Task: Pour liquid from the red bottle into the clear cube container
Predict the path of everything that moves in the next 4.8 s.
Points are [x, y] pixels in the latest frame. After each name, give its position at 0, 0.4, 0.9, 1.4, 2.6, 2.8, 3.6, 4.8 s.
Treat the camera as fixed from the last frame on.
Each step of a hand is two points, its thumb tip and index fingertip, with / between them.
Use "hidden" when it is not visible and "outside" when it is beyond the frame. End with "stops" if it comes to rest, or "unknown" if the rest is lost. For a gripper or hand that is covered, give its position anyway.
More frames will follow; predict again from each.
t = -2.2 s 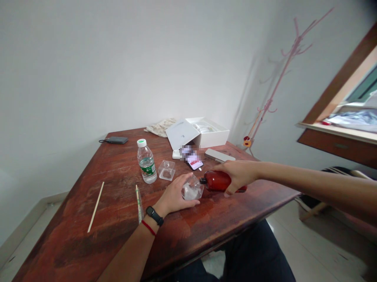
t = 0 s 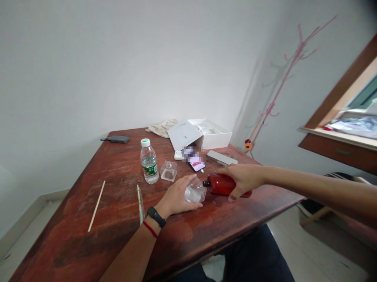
red bottle: [223, 185] [223, 187] [216, 186] [205, 168] [205, 174] stops
large clear cube container: [195, 192] [195, 191] [192, 191] [192, 192] [189, 199] [190, 199] [193, 194] [193, 194]
left hand: [201, 209]/[198, 176] [201, 209]/[197, 176] [200, 210]/[194, 173] [200, 212]/[191, 176] [192, 216]/[188, 182] [195, 216]/[190, 182] [196, 208]/[186, 175] [177, 176]/[176, 167]
right hand: [231, 203]/[213, 177] [229, 206]/[214, 180] [223, 204]/[206, 177] [208, 186]/[196, 162] [207, 189]/[197, 168] [206, 189]/[196, 167] [204, 189]/[196, 168] [205, 190]/[198, 170]

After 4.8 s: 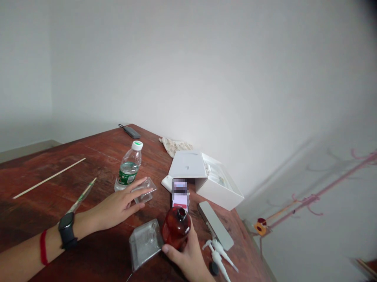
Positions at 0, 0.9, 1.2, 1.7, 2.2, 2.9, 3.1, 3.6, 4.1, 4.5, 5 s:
small clear cube container: [144, 191] [144, 191] [144, 191] [143, 194] [143, 193] [146, 195] [145, 194] [148, 200] [147, 204] stops
left hand: [145, 203]/[153, 191] [142, 202]/[151, 190] [142, 203]/[152, 193] [142, 204]/[145, 200] [144, 209]/[152, 193] [144, 212]/[151, 200] [142, 207]/[149, 198] [144, 214]/[151, 207] [145, 218]/[149, 211] [144, 212]/[152, 209] [145, 204]/[140, 212]

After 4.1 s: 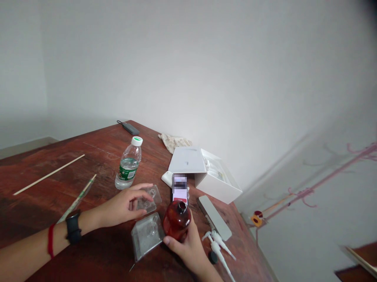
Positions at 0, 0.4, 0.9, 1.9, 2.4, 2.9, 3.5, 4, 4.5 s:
left hand: [146, 212]/[150, 205] [145, 207]/[153, 203] [146, 199]/[141, 206] [138, 192]/[145, 200] [138, 191]/[145, 196] [142, 189]/[146, 188] [147, 206]/[152, 191] stops

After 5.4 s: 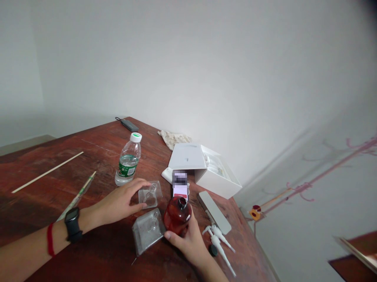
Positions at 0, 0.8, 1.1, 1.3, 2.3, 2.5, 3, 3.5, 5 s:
small clear cube container: [150, 195] [152, 199] [153, 201] stops
left hand: [146, 205]/[152, 188] [147, 209]/[155, 191] [147, 211]/[155, 193] [148, 213]/[156, 194] [140, 210]/[154, 194] [140, 209]/[154, 193] [141, 208]/[153, 194] [143, 209]/[154, 195] [146, 211]/[156, 194]
right hand: [165, 236]/[175, 202] [165, 236]/[174, 203] [165, 237]/[174, 203] [165, 237]/[174, 203] [164, 237]/[174, 201] [163, 240]/[173, 201] [163, 243]/[173, 200] [163, 244]/[173, 200] [162, 239]/[173, 202]

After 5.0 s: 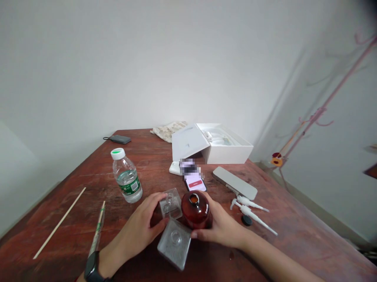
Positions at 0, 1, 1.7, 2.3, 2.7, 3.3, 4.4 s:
red bottle: [196, 210] [205, 200] [199, 205] stops
left hand: [165, 218]/[169, 197] [165, 220]/[167, 196] [168, 218]/[164, 193] [163, 216]/[164, 193] [165, 217]/[162, 188] [165, 217]/[164, 189] [161, 212]/[154, 182]
right hand: [191, 238]/[188, 196] [196, 219]/[200, 186] [192, 224]/[193, 190] stops

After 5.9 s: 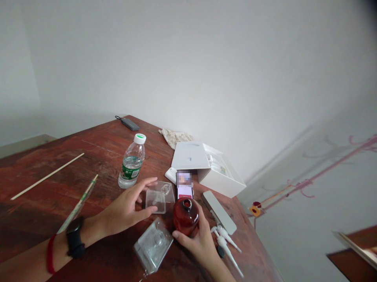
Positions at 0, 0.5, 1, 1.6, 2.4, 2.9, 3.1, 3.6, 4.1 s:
red bottle: [186, 217] [187, 215] [188, 213] [188, 216] [189, 215] [188, 212] [189, 211] stops
left hand: [154, 207]/[156, 180] [153, 210]/[159, 184] [151, 213]/[163, 187] [152, 213]/[163, 189] [150, 216]/[163, 191] [150, 214]/[161, 188] stops
right hand: [174, 234]/[185, 201] [175, 230]/[188, 199] [181, 224]/[191, 196] [181, 227]/[188, 202] [186, 225]/[188, 199] [186, 221]/[187, 196] [189, 220]/[188, 195] [192, 219]/[188, 194] [195, 218]/[187, 193]

